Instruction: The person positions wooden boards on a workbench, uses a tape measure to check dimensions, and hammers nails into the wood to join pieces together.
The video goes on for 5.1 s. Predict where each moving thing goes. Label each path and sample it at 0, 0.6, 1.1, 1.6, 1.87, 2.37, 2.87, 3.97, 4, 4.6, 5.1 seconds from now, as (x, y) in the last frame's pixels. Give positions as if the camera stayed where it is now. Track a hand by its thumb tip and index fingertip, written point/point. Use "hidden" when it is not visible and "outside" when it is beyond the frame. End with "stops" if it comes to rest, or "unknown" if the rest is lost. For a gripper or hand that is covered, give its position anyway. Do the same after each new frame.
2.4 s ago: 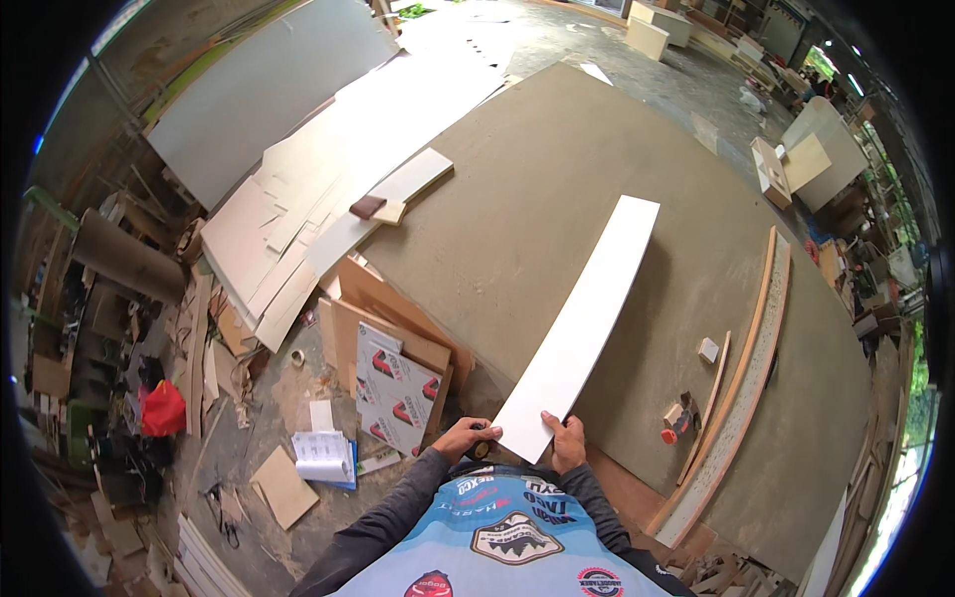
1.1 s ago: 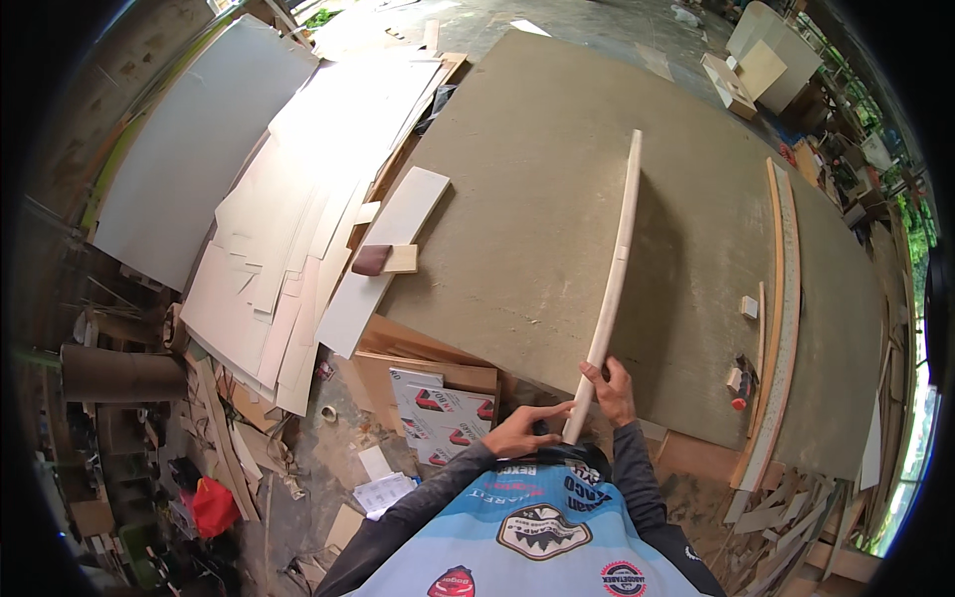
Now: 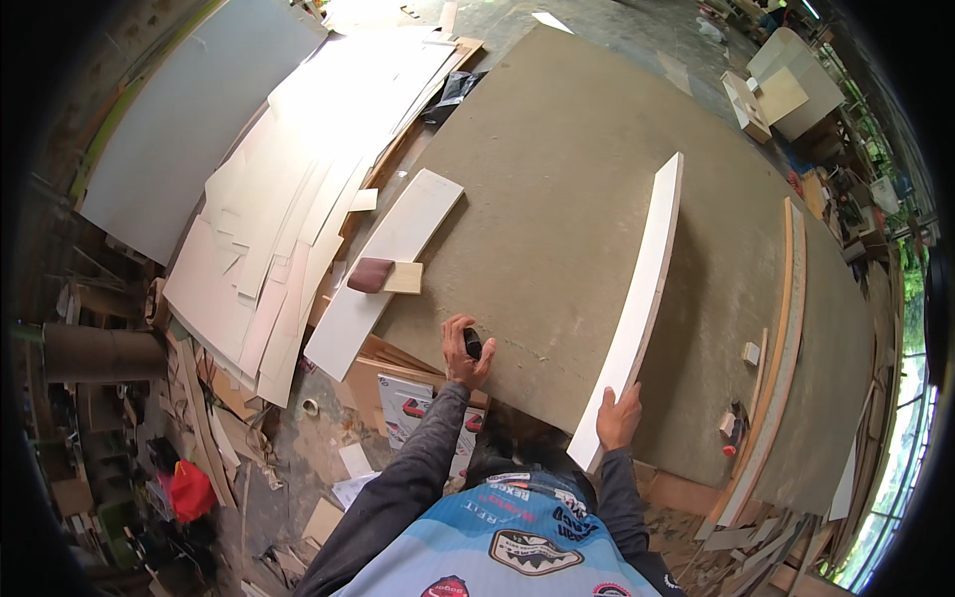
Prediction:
long white-faced wooden board: (645, 298) (653, 240) (659, 190) (663, 164) (659, 169) (635, 240) (607, 296) (603, 273) (605, 275) (606, 289) (606, 289)
black and yellow tape measure: (472, 343) (477, 346) (477, 349) (480, 349) (482, 345) (481, 338) (482, 338) (478, 338) (478, 337) (461, 327) (453, 417)
left hand: (490, 342)/(473, 322) (488, 343)/(479, 327) (489, 344)/(479, 329) (493, 346)/(480, 330) (494, 344)/(481, 328) (492, 338)/(481, 322) (492, 339)/(480, 323) (490, 338)/(478, 322) (489, 338)/(478, 321) (471, 329)/(466, 316) (450, 408)/(445, 401)
right hand: (608, 390)/(634, 384) (635, 307)/(655, 304) (652, 231)/(667, 234) (659, 202)/(670, 204) (655, 217)/(670, 212) (622, 318)/(643, 308) (585, 410)/(616, 394) (581, 371)/(613, 361) (580, 370)/(611, 361) (604, 466)/(600, 458) (590, 514)/(584, 508)

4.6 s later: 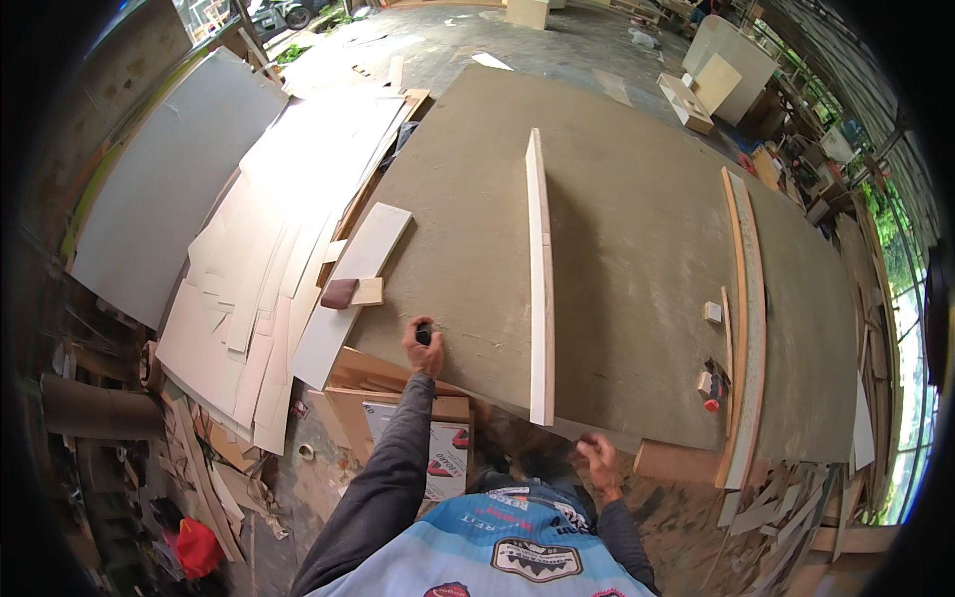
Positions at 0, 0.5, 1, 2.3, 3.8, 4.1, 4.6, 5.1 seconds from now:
black and yellow tape measure: (424, 333) (428, 418) (533, 464) (665, 412) (610, 377) (599, 386) (683, 441) (784, 441)
claw hammer with red and black handle: (715, 385) (715, 385) (715, 385) (703, 379) (638, 355) (627, 367) (656, 379) (656, 379)
thin wooden stick: (728, 348) (728, 348) (728, 348) (716, 331) (735, 327) (811, 468) hidden hidden
small white wooden block: (713, 312) (713, 312) (713, 312) (713, 312) (715, 394) (766, 496) hidden hidden
left hand: (433, 334)/(427, 323) (424, 409)/(419, 404) (531, 449)/(531, 451) (684, 400)/(674, 403) (628, 381)/(607, 388) (620, 386)/(598, 390) (697, 437)/(688, 435) (790, 441)/(787, 438)
right hand: (583, 443)/(580, 439) (591, 509)/(586, 505) (627, 509)/(625, 511) (693, 376)/(707, 371) (702, 395)/(722, 379) (759, 490)/(773, 491) outside (679, 589)/(678, 592)

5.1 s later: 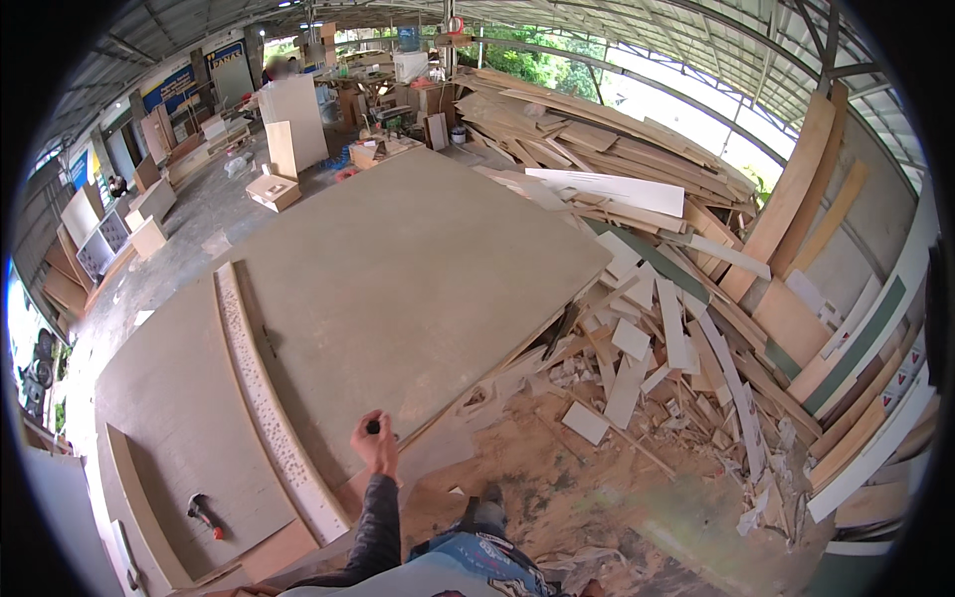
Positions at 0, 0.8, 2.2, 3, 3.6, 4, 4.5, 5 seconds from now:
black and yellow tape measure: (373, 427) (485, 379) (555, 383) (503, 509) (463, 587) outside outside (237, 574)
left hand: (382, 417)/(381, 417) (496, 371)/(494, 375) (556, 370)/(559, 375) (490, 499)/(491, 499) (437, 589)/(443, 584) outside outside (224, 559)/(229, 558)
right hand: (580, 566)/(593, 562) (666, 388)/(681, 392) (593, 383)/(594, 383) (526, 447)/(525, 444) (433, 514)/(430, 513) (309, 543)/(310, 540) (275, 512)/(276, 511) (287, 500)/(290, 496)

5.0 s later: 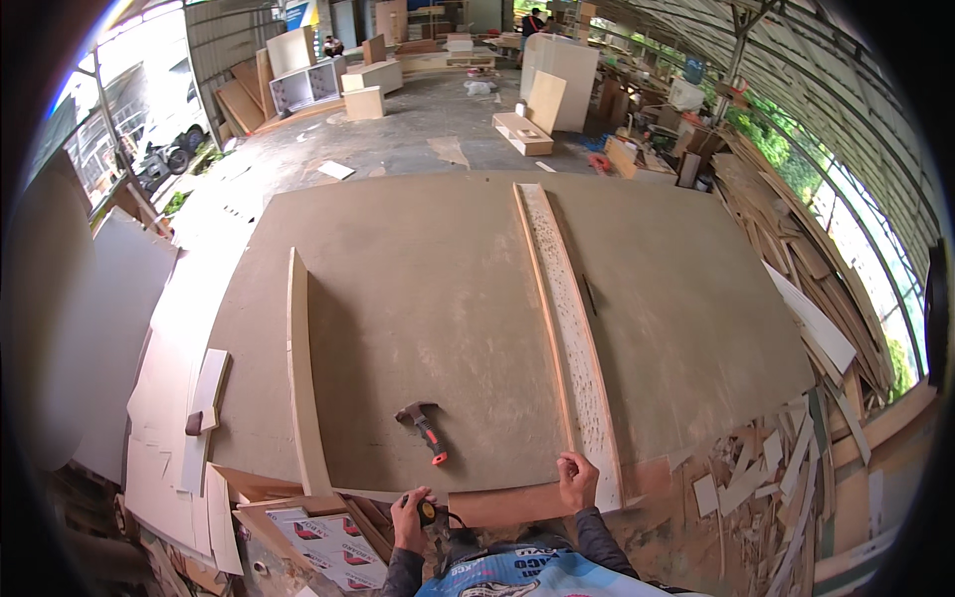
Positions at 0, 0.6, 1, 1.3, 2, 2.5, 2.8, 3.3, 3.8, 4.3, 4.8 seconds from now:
black and yellow tape measure: (427, 512) (422, 484) (392, 461) (395, 461) (399, 458) (400, 458) (456, 496) (530, 501) (544, 525) (499, 534) (461, 523)
long T-shaped wooden saw guide: (570, 331) (570, 331) (570, 331) (570, 331) (570, 331) (570, 331) (565, 339) (562, 338) (542, 344) (486, 340) (478, 333)
left hand: (419, 490)/(425, 490) (419, 465)/(422, 466) (403, 453)/(399, 455) (405, 454)/(399, 456) (407, 452)/(401, 454) (408, 455)/(401, 456) (463, 498)/(455, 496) (546, 508)/(528, 482) (554, 540)/(542, 482) (517, 548)/(507, 503) (484, 533)/(476, 506)
right hand: (563, 461)/(564, 458) (627, 476)/(629, 472) (647, 475)/(652, 471) (648, 473)/(652, 470) (642, 480)/(649, 478) (652, 471)/(656, 475) (670, 475)/(673, 469) (647, 497)/(619, 461) (584, 505)/(585, 499) (527, 516)/(530, 509) (526, 493)/(504, 494)

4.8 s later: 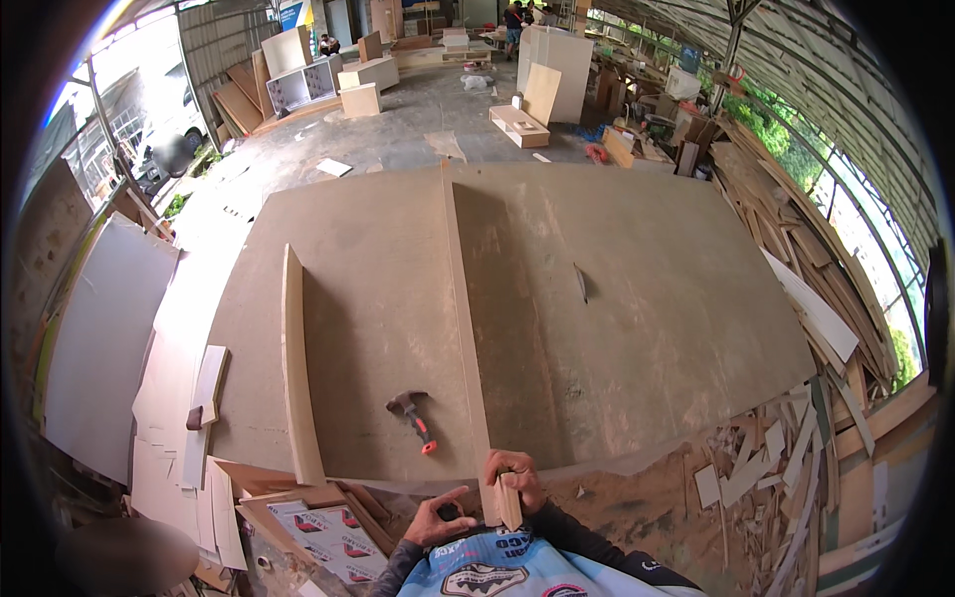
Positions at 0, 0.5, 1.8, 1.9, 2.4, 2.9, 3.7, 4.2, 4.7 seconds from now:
black and yellow tape measure: (449, 510) (382, 444) (370, 440) stops
claw hammer with red and black handle: (416, 421) (416, 421) (419, 394) (436, 387) (513, 376) (543, 406) (535, 434) (519, 444) (499, 442)
long T-shaped wooden saw guide: (464, 321) (470, 322) (470, 322) (470, 322) (470, 322) (462, 339) (461, 340) (454, 339) (442, 330)
left hand: (474, 522)/(467, 495) (393, 435)/(384, 441) (427, 399)/(428, 407) (446, 400)/(445, 401) (476, 399)/(462, 388) (483, 465)/(468, 444) (483, 471)/(480, 455) (471, 472)/(471, 458) (450, 458)/(450, 447)
right hand: (509, 480)/(490, 481) (538, 426)/(507, 436) (472, 417)/(468, 410) (467, 418)/(466, 399) (507, 400)/(506, 390) (550, 407)/(533, 405) (534, 437)/(524, 444) (520, 441)/(512, 444) (504, 444)/(501, 452)

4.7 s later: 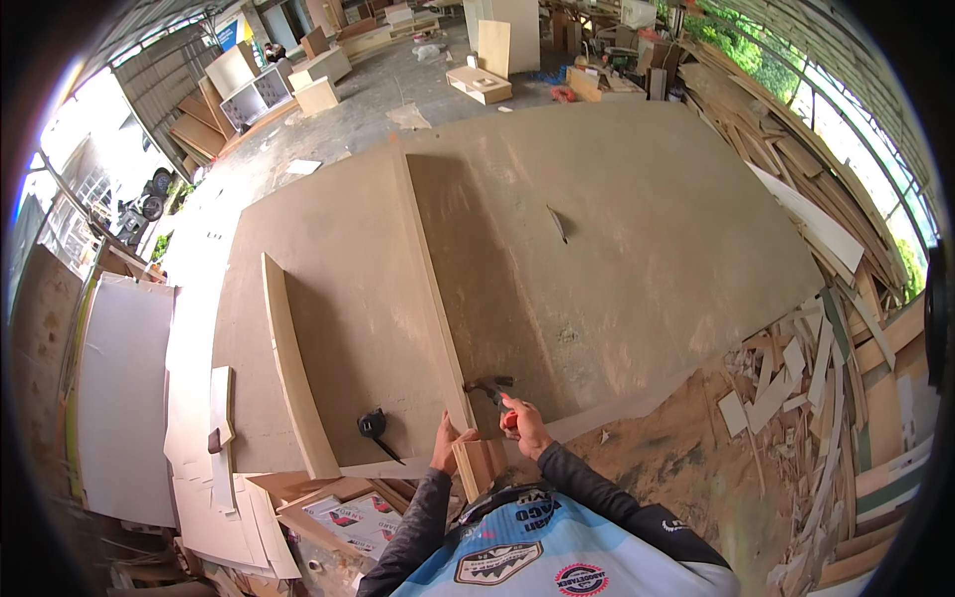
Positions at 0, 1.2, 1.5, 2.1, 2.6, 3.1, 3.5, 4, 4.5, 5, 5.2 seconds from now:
claw hammer with red and black handle: (498, 401) (479, 377) (472, 369) (479, 424) (441, 449) (444, 452) (449, 450) (448, 422) (430, 440) (434, 422) (428, 427)
long T-shaped wooden saw guide: (430, 298) (419, 342) (421, 348) (410, 356) (410, 351) (409, 351) (406, 355) (397, 357) (394, 356) stops
left hand: (461, 425)/(460, 414) (453, 557)/(433, 519) (450, 558)/(429, 521) (440, 560)/(418, 524) (440, 554)/(417, 519) (440, 557)/(418, 522) (439, 555)/(417, 520) (432, 552)/(411, 516) (426, 550)/(404, 513) (420, 549)/(399, 513) (419, 553)/(397, 518)
right hand: (505, 402)/(504, 411) (480, 366)/(476, 384) (472, 361)/(469, 377) (486, 416)/(478, 430) (444, 448)/(438, 452) (449, 441)/(443, 446) (459, 440)/(451, 450) (445, 420)/(447, 428) (428, 433)/(432, 440) (430, 422)/(432, 430) (425, 425)/(428, 435)

